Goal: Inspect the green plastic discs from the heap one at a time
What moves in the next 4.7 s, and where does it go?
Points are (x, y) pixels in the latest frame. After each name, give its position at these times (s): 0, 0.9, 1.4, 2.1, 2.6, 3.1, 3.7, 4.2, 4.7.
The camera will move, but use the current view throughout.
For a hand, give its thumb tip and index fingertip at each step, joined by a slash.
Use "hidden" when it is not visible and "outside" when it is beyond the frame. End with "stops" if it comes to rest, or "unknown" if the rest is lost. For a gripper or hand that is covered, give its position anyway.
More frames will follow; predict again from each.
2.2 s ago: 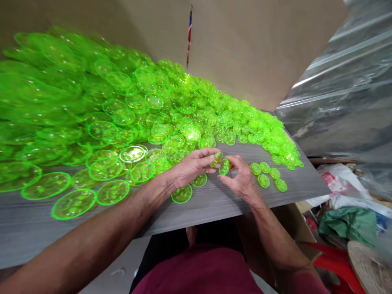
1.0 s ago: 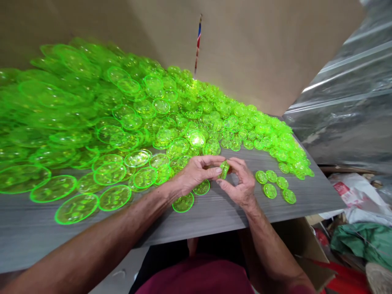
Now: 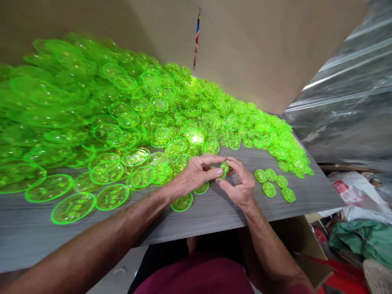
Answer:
green plastic disc: (224, 170) (224, 167) (222, 171) (230, 180) (232, 181) (230, 180) (230, 180) (230, 180) (225, 180)
left hand: (225, 173)/(227, 162) (224, 171)/(227, 165) (225, 168)/(225, 165) (230, 180)/(233, 176) (219, 164)/(220, 157) (213, 159)/(217, 155) (214, 160)/(218, 158) (213, 159)/(218, 157) (212, 157)/(216, 156)
right hand: (218, 178)/(225, 161) (226, 172)/(225, 161) (225, 175)/(224, 162) (232, 183)/(231, 180) (235, 177)/(236, 182) (239, 162)/(232, 150) (234, 161)/(228, 152) (225, 162)/(223, 154) (221, 178)/(218, 172)

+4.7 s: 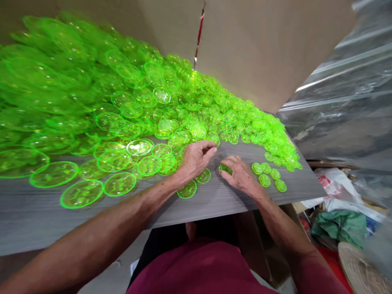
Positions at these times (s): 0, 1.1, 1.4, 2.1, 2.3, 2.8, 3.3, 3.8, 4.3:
green plastic disc: (225, 170) (247, 172) (253, 173) (253, 173) (253, 173) hidden hidden hidden hidden
green plastic disc: (203, 176) (203, 176) (203, 176) (225, 179) (225, 179) (229, 168) (224, 165) (223, 168) (226, 170)
green plastic disc: hidden (234, 156) (213, 166) (214, 167) (214, 167) (219, 169) (222, 164) (222, 168) (225, 170)
left hand: (214, 148)/(217, 148) (205, 136)/(207, 138) (205, 138)/(209, 140) (212, 161)/(219, 153) (208, 172)/(217, 162) (212, 174)/(218, 166) (224, 172)/(227, 163) (227, 178)/(227, 161) (216, 178)/(225, 164)
right hand: (221, 169)/(217, 164) (231, 160)/(225, 156) (208, 182)/(204, 176) (232, 171)/(225, 170) (221, 184)/(219, 173) (226, 174)/(225, 163) (228, 169)/(229, 160) (228, 170)/(228, 163) (231, 172)/(227, 165)

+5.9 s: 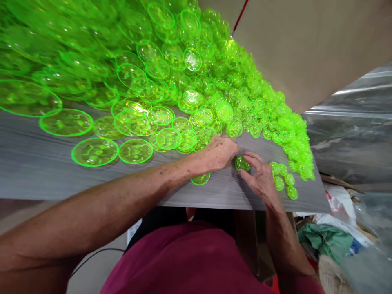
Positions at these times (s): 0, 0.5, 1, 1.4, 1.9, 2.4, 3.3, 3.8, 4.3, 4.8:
green plastic disc: (243, 164) (243, 165) (243, 164) (244, 163) (254, 152) (254, 148) (252, 148) (251, 147) (254, 145) (250, 148)
green plastic disc: (241, 163) (241, 164) (241, 163) (242, 162) (253, 151) (253, 147) (251, 148) hidden hidden hidden
left hand: (228, 156)/(231, 158) (226, 156)/(229, 157) (226, 156)/(229, 158) (229, 155)/(233, 155) (247, 148)/(254, 138) (254, 151)/(252, 138) (253, 150)/(252, 139) (254, 148)/(250, 140) (253, 148)/(248, 139) (255, 144)/(245, 138)
right hand: (240, 169)/(239, 158) (241, 170)/(238, 158) (239, 170)/(236, 158) (240, 168)/(240, 157) (253, 161)/(257, 147) (251, 157)/(257, 144) (247, 158)/(258, 142) (244, 157)/(254, 141) (251, 150)/(256, 139) (245, 158)/(251, 143)

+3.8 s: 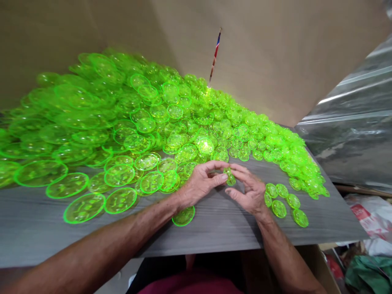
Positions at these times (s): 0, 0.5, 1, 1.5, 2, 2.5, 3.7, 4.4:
right hand: (226, 188)/(229, 171) (232, 179)/(231, 168) (227, 188)/(230, 172) (227, 190)/(230, 172) (228, 192)/(230, 172) (231, 194)/(229, 174) (231, 182)/(231, 167) (226, 183)/(232, 166)

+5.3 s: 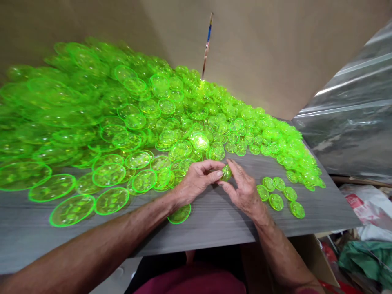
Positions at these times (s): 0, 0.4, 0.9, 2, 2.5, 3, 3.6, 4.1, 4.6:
green plastic disc: (226, 172) (226, 173) (223, 173) (225, 175) (223, 180) (223, 176) (224, 177) (222, 172) (224, 176)
left hand: (226, 174)/(225, 168) (225, 174)/(227, 168) (222, 175)/(228, 167) (228, 178)/(229, 172) (229, 182)/(231, 178) (228, 181)/(231, 173) (228, 179)/(230, 177) (227, 179)/(226, 163) (229, 186)/(226, 172)
right hand: (221, 181)/(227, 159) (220, 182)/(227, 159) (220, 181)/(222, 160) (225, 181)/(226, 173) (228, 184)/(226, 175) (227, 181)/(226, 175) (227, 181)/(225, 176) (226, 181)/(225, 172) (224, 190)/(224, 167)

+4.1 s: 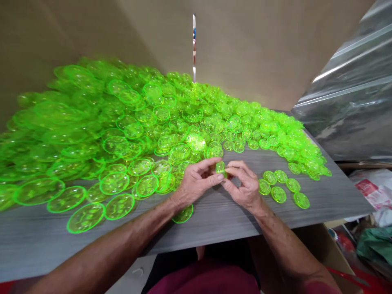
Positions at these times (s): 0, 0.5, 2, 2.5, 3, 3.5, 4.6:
green plastic disc: (221, 170) (223, 174) (229, 176) (234, 187) (234, 187) hidden (235, 188)
left hand: (223, 176)/(222, 161) (226, 183)/(223, 169) (223, 173)/(225, 166) (214, 162)/(218, 161) (211, 159)/(217, 160) (211, 158)/(216, 162) (211, 160)/(214, 162)
right hand: (223, 178)/(221, 170) (221, 187)/(219, 165) (226, 181)/(224, 176) (241, 176)/(234, 172) (232, 170)/(229, 165) (236, 159)/(234, 143) (228, 195)/(224, 182)

